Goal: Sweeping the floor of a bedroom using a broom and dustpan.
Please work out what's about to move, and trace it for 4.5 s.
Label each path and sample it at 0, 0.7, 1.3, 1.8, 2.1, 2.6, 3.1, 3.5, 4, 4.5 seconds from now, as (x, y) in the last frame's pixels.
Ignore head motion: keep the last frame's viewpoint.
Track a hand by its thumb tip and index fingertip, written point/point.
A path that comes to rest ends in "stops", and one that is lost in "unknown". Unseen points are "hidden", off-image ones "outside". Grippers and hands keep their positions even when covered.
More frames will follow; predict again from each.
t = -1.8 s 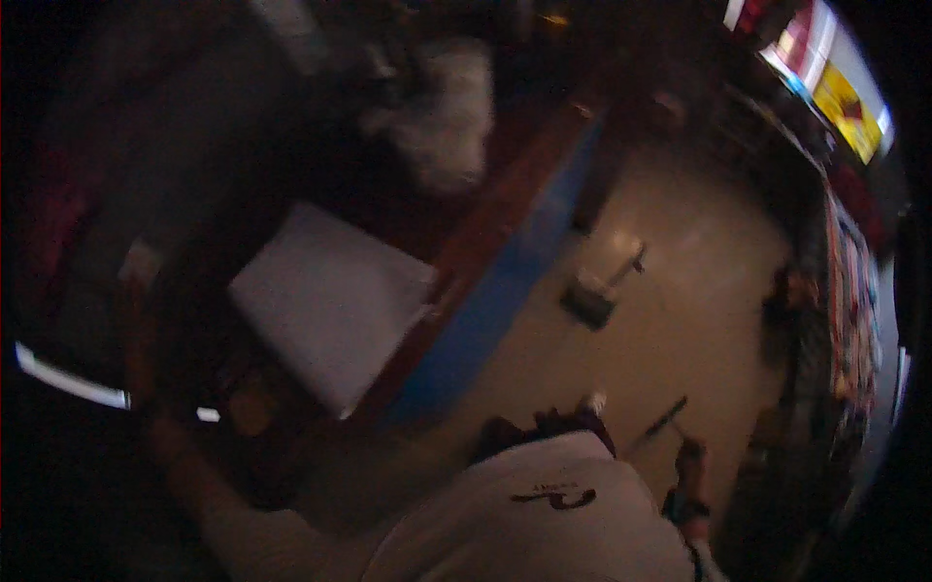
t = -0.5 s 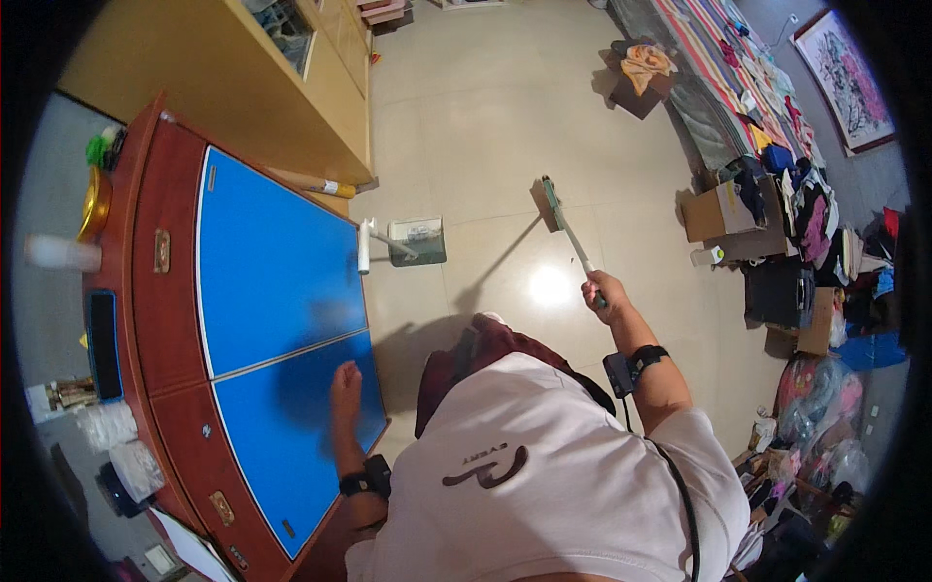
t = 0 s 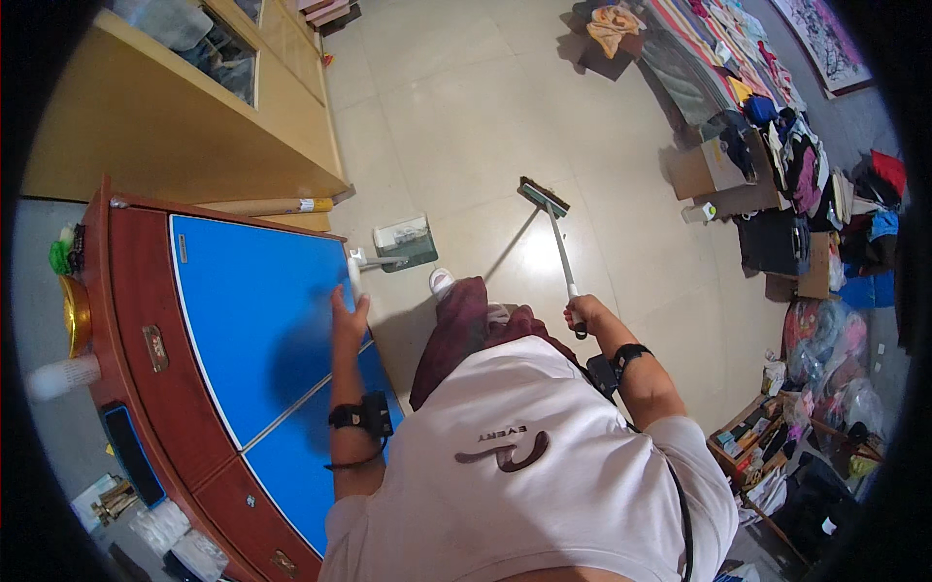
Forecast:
green broom with long gray handle: (558, 237) (496, 167) (436, 166) (398, 163) (403, 206) (353, 187) (399, 239) (406, 195) (426, 228) (434, 208)
green long-handled dustpan: (400, 247) (389, 241) (377, 228) (382, 249) (378, 259) (374, 266) (370, 271) (365, 266) (380, 259) (380, 259)
left hand: (364, 297)/(339, 286) (382, 272)/(382, 284) (376, 258)/(369, 269) (371, 288)/(370, 302) (370, 295)/(368, 309) (367, 309)/(366, 323) (363, 308)/(361, 319) (360, 310)/(355, 320) (353, 301)/(349, 311) (359, 309)/(354, 318)
right hand: (566, 304)/(566, 308) (520, 222)/(525, 219) (508, 171)/(501, 170) (450, 181)/(447, 179) (468, 184)/(462, 181) (407, 199)/(398, 188) (465, 230)/(456, 225) (461, 225)/(459, 205) (473, 271)/(471, 255) (487, 246)/(488, 223)

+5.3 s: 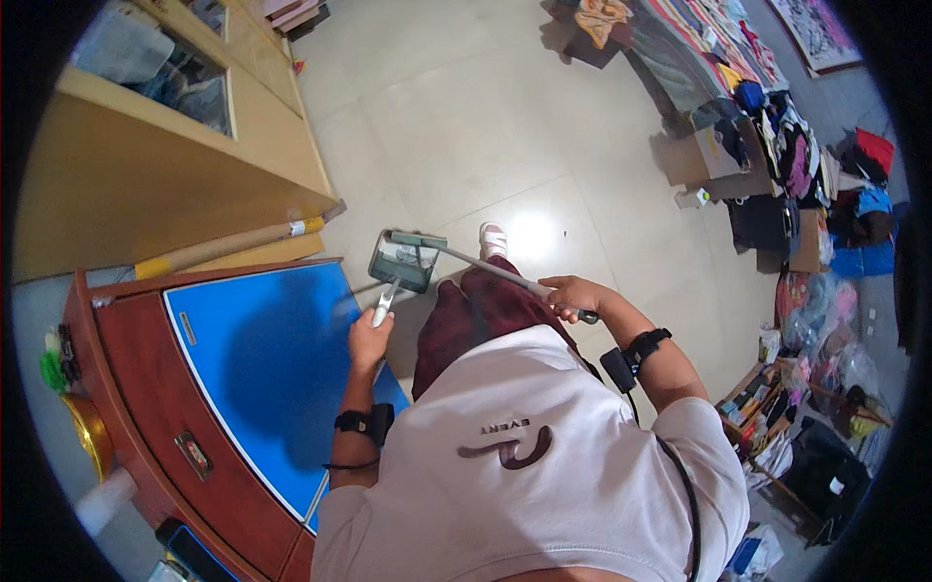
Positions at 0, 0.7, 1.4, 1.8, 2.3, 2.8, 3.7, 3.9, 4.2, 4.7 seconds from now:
green broom with long gray handle: (481, 263) (523, 233) (595, 179) (588, 223) (621, 170) (592, 212) (671, 197) (687, 184) (704, 159) (688, 159)
green long-handled dustpan: (400, 265) (451, 239) (523, 208) (545, 200) (550, 182) (543, 174) (638, 156) (645, 151) (653, 133) (646, 118)
left hand: (391, 315)/(379, 322) (423, 282)/(408, 283) (473, 233)/(456, 239) (499, 214)/(481, 217) (517, 205)/(497, 206) (509, 199)/(493, 200) (611, 158)/(596, 157) (616, 151)/(601, 151) (631, 138)/(616, 137) (620, 118)/(606, 113)
right hand: (547, 302)/(539, 283) (554, 299)/(552, 277) (601, 240)/(604, 220) (625, 272)/(613, 259) (633, 232)/(634, 220) (635, 268)/(626, 258) (695, 236)/(682, 230) (713, 226)/(700, 222) (711, 205)/(706, 202) (715, 200)/(705, 198)

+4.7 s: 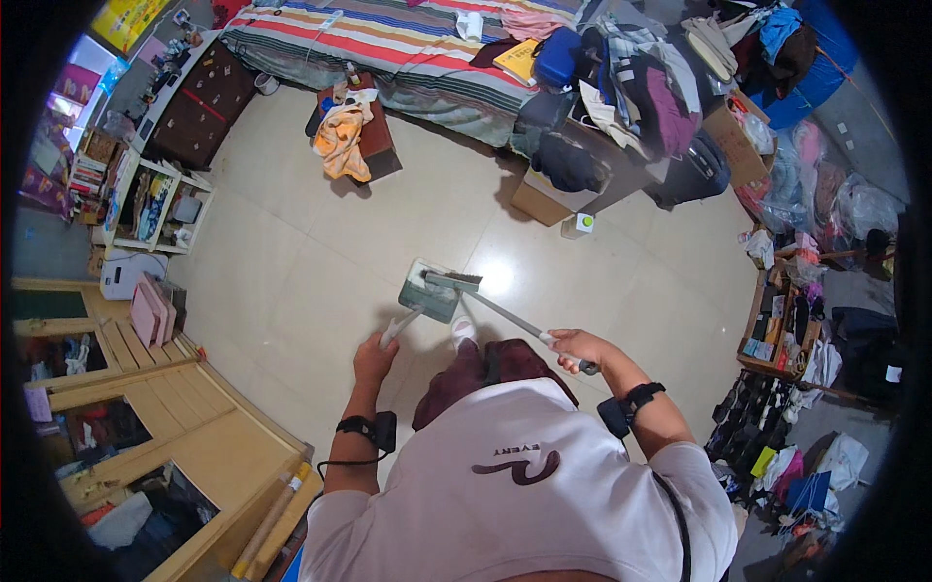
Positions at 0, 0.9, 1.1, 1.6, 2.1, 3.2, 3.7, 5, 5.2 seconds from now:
green broom with long gray handle: (498, 310) (524, 201) (525, 197) (523, 190) (509, 262) (535, 283) (525, 308) (518, 290) (515, 265)
green long-handled dustpan: (428, 295) (457, 244) (461, 243) (457, 245) (457, 252) (464, 269) stops
left hand: (396, 341)/(383, 343) (431, 303)/(418, 306) (430, 297)/(416, 301) (432, 300)/(418, 301) (433, 294)/(418, 297) (431, 298)/(421, 302) (447, 299)/(434, 301) (440, 300)/(426, 293) (440, 301)/(425, 295)
right hand: (551, 346)/(546, 333) (547, 256)/(548, 245) (563, 249)/(563, 235) (535, 230)/(536, 223) (555, 296)/(547, 289) (573, 340)/(569, 324) (555, 356)/(550, 347) (571, 340)/(562, 327) (551, 324)/(547, 309)

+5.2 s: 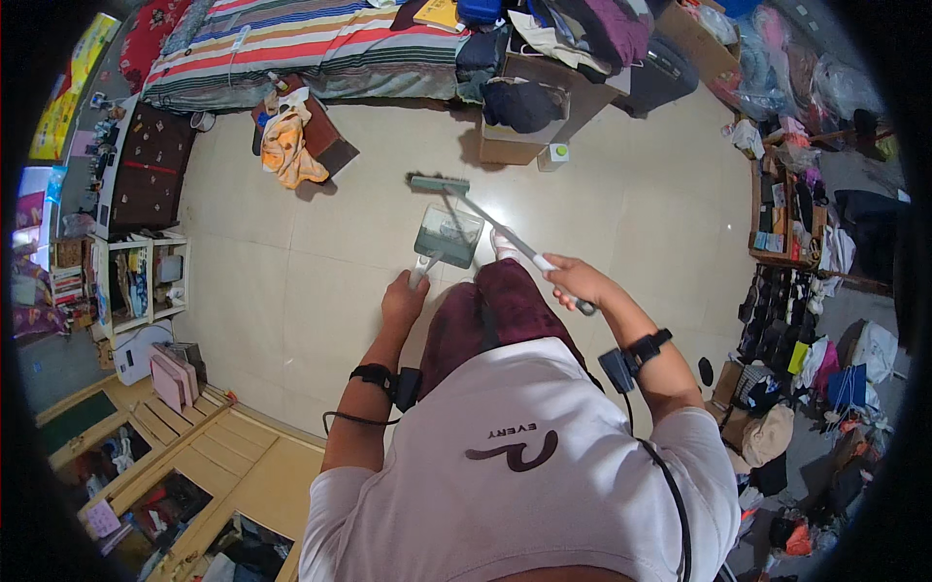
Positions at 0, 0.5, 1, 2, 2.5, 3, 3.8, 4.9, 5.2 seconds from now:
green broom with long gray handle: (492, 223) (505, 264) (545, 217) (609, 226) (635, 225) (621, 255) (644, 230) (620, 230) (646, 220)
green long-handled dustpan: (447, 240) (446, 246) (465, 248) (537, 238) (553, 245) (553, 248) (534, 235) (538, 229) (538, 227)
left hand: (427, 280)/(412, 278) (426, 276)/(414, 281) (439, 278)/(426, 285) (493, 264)/(483, 273) (515, 277)/(508, 285) (524, 275)/(509, 282) (509, 268)/(494, 274) (511, 267)/(497, 274) (518, 271)/(503, 277)
right hand: (546, 275)/(539, 258) (554, 300)/(545, 292) (568, 262)/(562, 255) (632, 270)/(626, 271) (671, 268)/(659, 260) (663, 286)/(652, 282) (650, 275)/(649, 269) (636, 281)/(633, 260) (664, 287)/(664, 262)

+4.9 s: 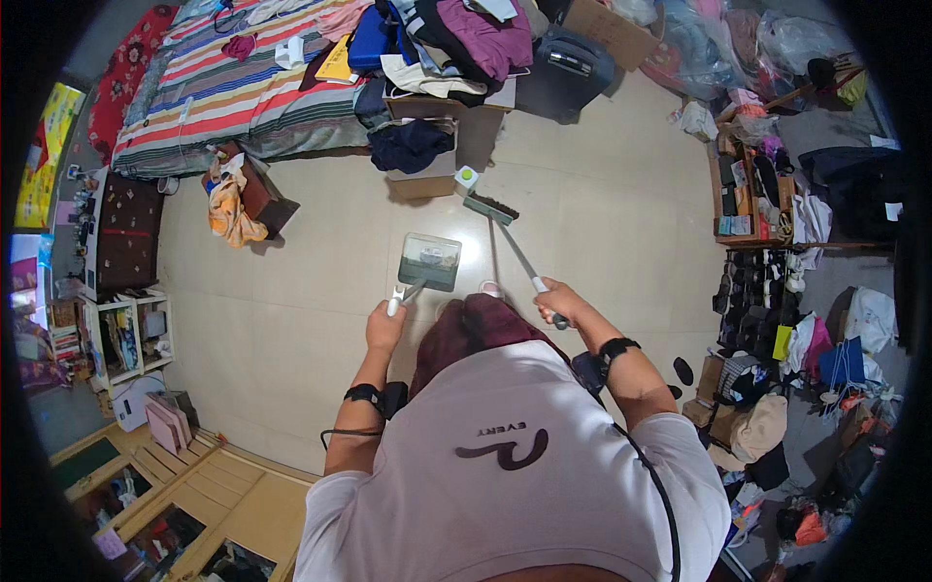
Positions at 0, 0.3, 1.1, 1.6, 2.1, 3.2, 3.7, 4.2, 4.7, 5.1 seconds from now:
green broom with long gray handle: (517, 252) (541, 237) (555, 245) (552, 223) (555, 238) (495, 217) (433, 248) (436, 249) (434, 265) (434, 297)
green long-handled dustpan: (428, 265) (426, 263) (489, 244) (497, 246) (493, 250) (464, 245) (449, 232) (437, 212) (435, 223) (440, 241)
left hand: (403, 305)/(395, 312) (408, 308)/(399, 315) (470, 280)/(460, 291) (484, 280)/(474, 289) (471, 282)/(459, 291) (450, 288)/(442, 298) (452, 289)/(432, 271) (468, 317)/(453, 304) (471, 334)/(454, 328) (442, 374)/(436, 372)
right hand: (536, 302)/(539, 280) (567, 305)/(572, 277) (613, 287)/(598, 265) (599, 262)/(584, 243) (625, 256)/(601, 241) (508, 226)/(514, 236) (441, 274)/(454, 290) (482, 192)/(481, 193) (481, 191)/(485, 183) (486, 189)/(487, 181)

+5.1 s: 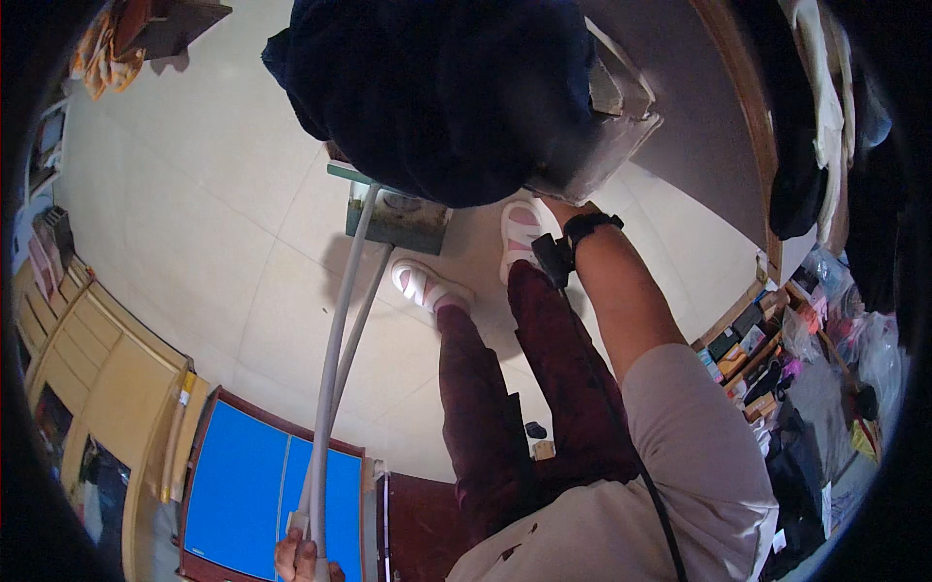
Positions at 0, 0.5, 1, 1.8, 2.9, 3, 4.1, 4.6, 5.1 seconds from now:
green broom with long gray handle: (335, 342) (332, 345) (343, 348) (384, 471) (621, 448) (622, 445) (640, 403) (615, 401) (618, 437)
green long-handled dustpan: (396, 226) (396, 229) (413, 227) (416, 457) (375, 450) (374, 452) (386, 461) (390, 481) (388, 461)
left hand: (315, 556)/(306, 542) (314, 550)/(298, 534) (325, 520)/(314, 504) (379, 511)/(375, 507) (323, 491)/(309, 484) (324, 492)/(309, 485) (346, 499)/(328, 488) (374, 513)/(356, 496) (375, 494)/(354, 479)
right hand: (532, 175)/(543, 159) (560, 207)/(574, 192) (518, 301)/(521, 298) (363, 510)/(367, 500) (634, 496)/(643, 473) (635, 494)/(644, 470) (624, 463)/(640, 413) (634, 449)/(630, 418) (637, 479)/(636, 455)

